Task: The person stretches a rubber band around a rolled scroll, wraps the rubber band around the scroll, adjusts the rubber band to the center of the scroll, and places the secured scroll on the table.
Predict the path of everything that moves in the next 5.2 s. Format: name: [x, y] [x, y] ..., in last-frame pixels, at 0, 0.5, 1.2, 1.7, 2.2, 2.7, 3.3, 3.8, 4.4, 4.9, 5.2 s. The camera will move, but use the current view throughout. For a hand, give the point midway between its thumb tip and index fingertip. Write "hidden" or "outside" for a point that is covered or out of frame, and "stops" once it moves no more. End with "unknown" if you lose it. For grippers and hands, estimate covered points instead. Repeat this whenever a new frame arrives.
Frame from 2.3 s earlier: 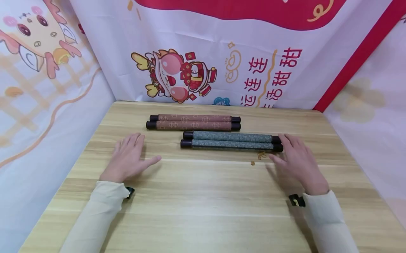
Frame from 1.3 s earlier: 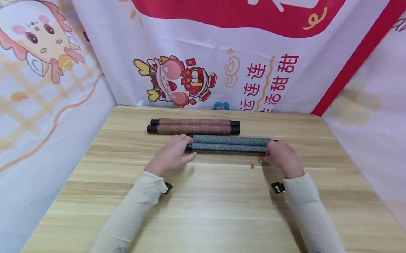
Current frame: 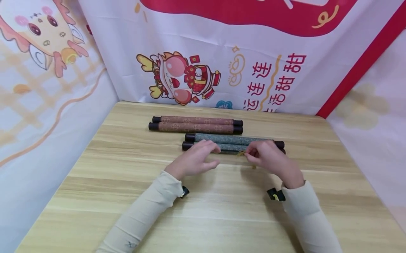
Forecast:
yellow rubber band: [242, 154] [226, 162] [227, 152] [224, 149] [219, 154] [222, 160] [223, 155] [223, 148] [226, 148] [237, 146] [246, 147]
left hand: [216, 158] [220, 163] [208, 153] [202, 145] [211, 153] [218, 160] [211, 152] [199, 144] [202, 147] [205, 145] [209, 142]
right hand: [243, 156] [228, 164] [241, 154] [239, 151] [225, 153] [221, 159] [227, 157] [237, 150] [240, 149] [246, 148] [250, 149]

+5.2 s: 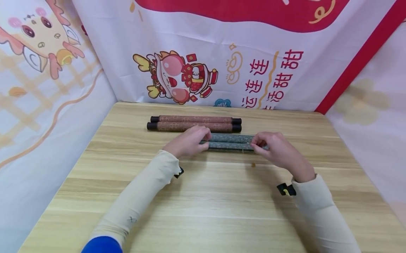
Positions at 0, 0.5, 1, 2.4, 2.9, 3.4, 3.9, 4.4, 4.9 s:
green patterned scroll: [233, 142] [233, 142] [231, 143] [230, 143] [218, 142] [205, 145] [193, 150] [182, 155] [181, 162]
yellow rubber band: [245, 145] [248, 146] [248, 148] [254, 148] [258, 148] [257, 148] [252, 145] [256, 143] [246, 147]
left hand: [207, 141] [213, 137] [223, 139] [242, 148] [232, 144] [219, 143] [206, 147] [196, 155] [195, 162]
right hand: [248, 147] [251, 147] [252, 147] [257, 149] [261, 148] [260, 146] [257, 146] [257, 145] [249, 146]

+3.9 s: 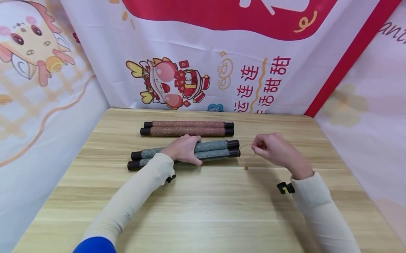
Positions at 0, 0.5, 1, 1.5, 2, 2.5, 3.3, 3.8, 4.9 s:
green patterned scroll: [187, 154] [176, 160] [175, 167] [178, 167] [179, 163] [180, 160] [187, 169] [193, 173] [188, 164]
yellow rubber band: [245, 148] [248, 146] [239, 150] [236, 154] [236, 152] [235, 149] [239, 161] [244, 170] [227, 156]
left hand: [200, 151] [190, 159] [189, 167] [193, 166] [193, 161] [194, 158] [202, 168] [207, 174] [203, 161]
right hand: [249, 149] [249, 148] [242, 149] [236, 154] [236, 160] [235, 161] [236, 154] [233, 155] [229, 167]

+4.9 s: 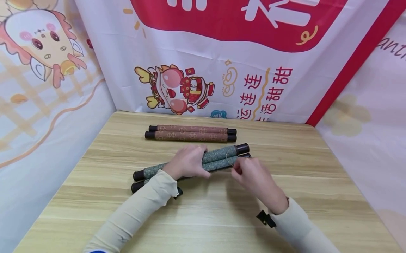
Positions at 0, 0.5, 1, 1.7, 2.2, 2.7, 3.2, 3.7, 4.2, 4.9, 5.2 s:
green patterned scroll: [192, 166] [193, 168] [188, 168] [176, 152] [169, 151] [180, 154] [175, 151] [184, 158] [187, 158] stops
yellow rubber band: [229, 160] [227, 156] [226, 149] [218, 150] [211, 134] [218, 144] [227, 138] [220, 153] [221, 153] [223, 153] [226, 156]
left hand: [206, 164] [208, 169] [229, 158] [214, 141] [209, 134] [222, 142] [214, 135] [221, 147] [221, 145] [222, 142] [233, 153]
right hand: [231, 170] [228, 156] [224, 145] [216, 175] [220, 174] [209, 172] [233, 167] [231, 174] [224, 168] [233, 144] [231, 143]

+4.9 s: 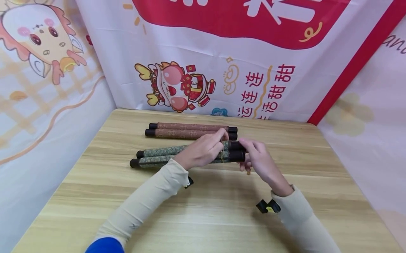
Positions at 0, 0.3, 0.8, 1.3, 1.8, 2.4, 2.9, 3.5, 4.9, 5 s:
yellow rubber band: [224, 152] [226, 155] [222, 152] [219, 154] [217, 154] [211, 151] [211, 152] hidden [191, 155] [191, 156]
left hand: [223, 141] [234, 152] [224, 152] [229, 152] [228, 152] [214, 152] [216, 152] [221, 152] [197, 155] [196, 155]
right hand: [234, 143] [231, 142] [235, 138] [235, 139] [233, 139] [236, 139] [237, 138] [235, 140] [242, 141] [242, 141]

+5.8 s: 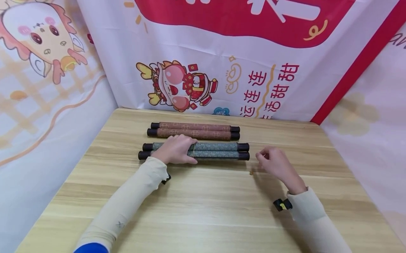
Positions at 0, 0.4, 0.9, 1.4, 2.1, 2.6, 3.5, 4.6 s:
yellow rubber band: [251, 173] [251, 173] [250, 172] [246, 170] [226, 157] [221, 156] [219, 152] [219, 154]
left hand: [195, 151] [195, 148] [196, 148] [197, 145] [215, 159] [217, 158] [208, 154] [213, 156]
right hand: [253, 155] [251, 167] [246, 173] [244, 170] [225, 160] [219, 158] [225, 154] [217, 158]

